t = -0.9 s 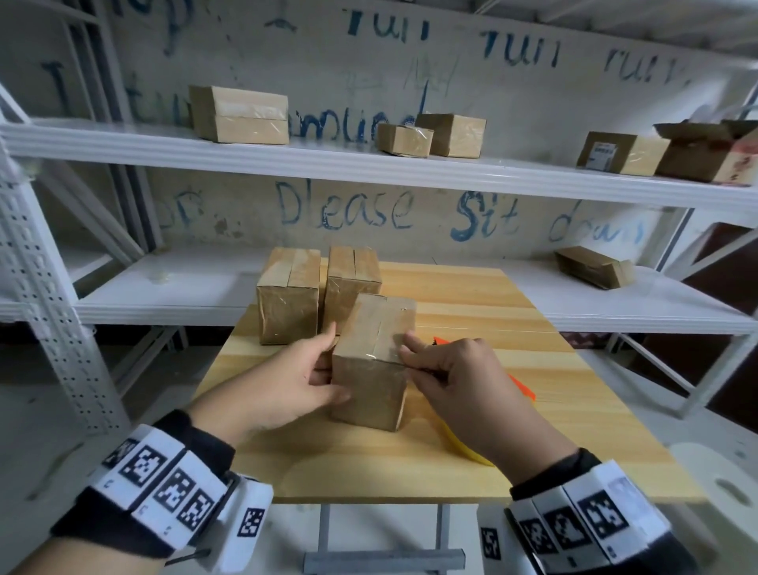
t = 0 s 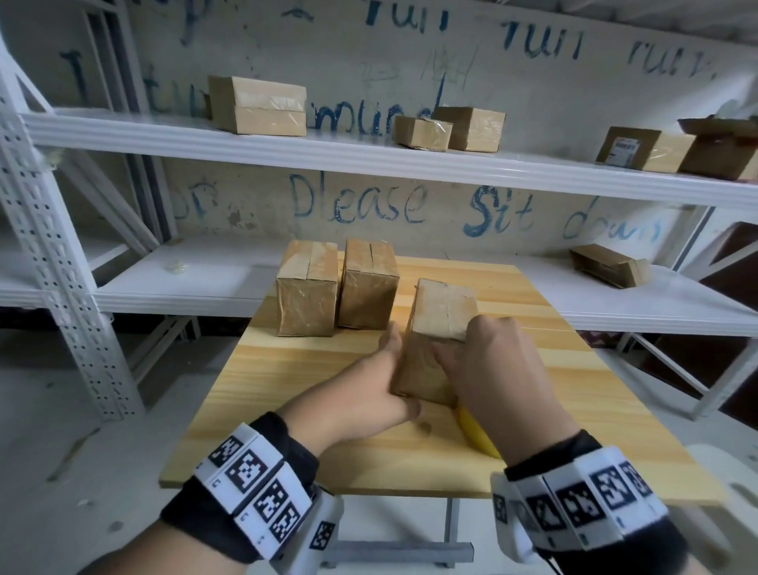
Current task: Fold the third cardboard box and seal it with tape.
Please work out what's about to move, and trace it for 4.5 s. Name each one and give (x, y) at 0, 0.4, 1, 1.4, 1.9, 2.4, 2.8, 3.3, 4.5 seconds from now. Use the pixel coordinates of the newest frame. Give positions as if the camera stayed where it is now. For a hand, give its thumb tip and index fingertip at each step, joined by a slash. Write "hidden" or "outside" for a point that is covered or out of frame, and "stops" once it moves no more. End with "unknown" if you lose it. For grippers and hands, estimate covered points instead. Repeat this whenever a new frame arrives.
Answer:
taped cardboard box: (435, 339) (432, 321) (435, 313) (435, 313) (441, 315) (425, 319) (415, 328) (406, 334) (410, 322)
orange tape dispenser with yellow roll: (476, 422) (476, 422) (476, 369) (488, 371) (489, 383) (483, 386) (486, 391) (520, 380) (523, 362)
taped brown cardboard box: (307, 288) (307, 288) (307, 288) (307, 288) (307, 288) (307, 288) (307, 288) (274, 283) (291, 282)
taped brown cardboard box: (368, 283) (368, 283) (368, 283) (368, 283) (368, 283) (368, 283) (368, 283) (355, 277) (351, 279)
left hand: (425, 406)/(402, 319) (427, 406)/(420, 341) (420, 394)/(432, 337) (424, 376)/(448, 316) (428, 366)/(444, 308) (446, 344)/(415, 327) (429, 340)/(408, 304) (439, 342)/(405, 295) (267, 285)/(283, 268)
right hand: (434, 336)/(466, 350) (476, 311)/(470, 321) (467, 345)/(500, 344) (466, 388)/(507, 396) (463, 386)/(517, 400) (459, 402)/(509, 414) (464, 411)/(523, 418) (492, 399)/(531, 395) (448, 321)/(429, 319)

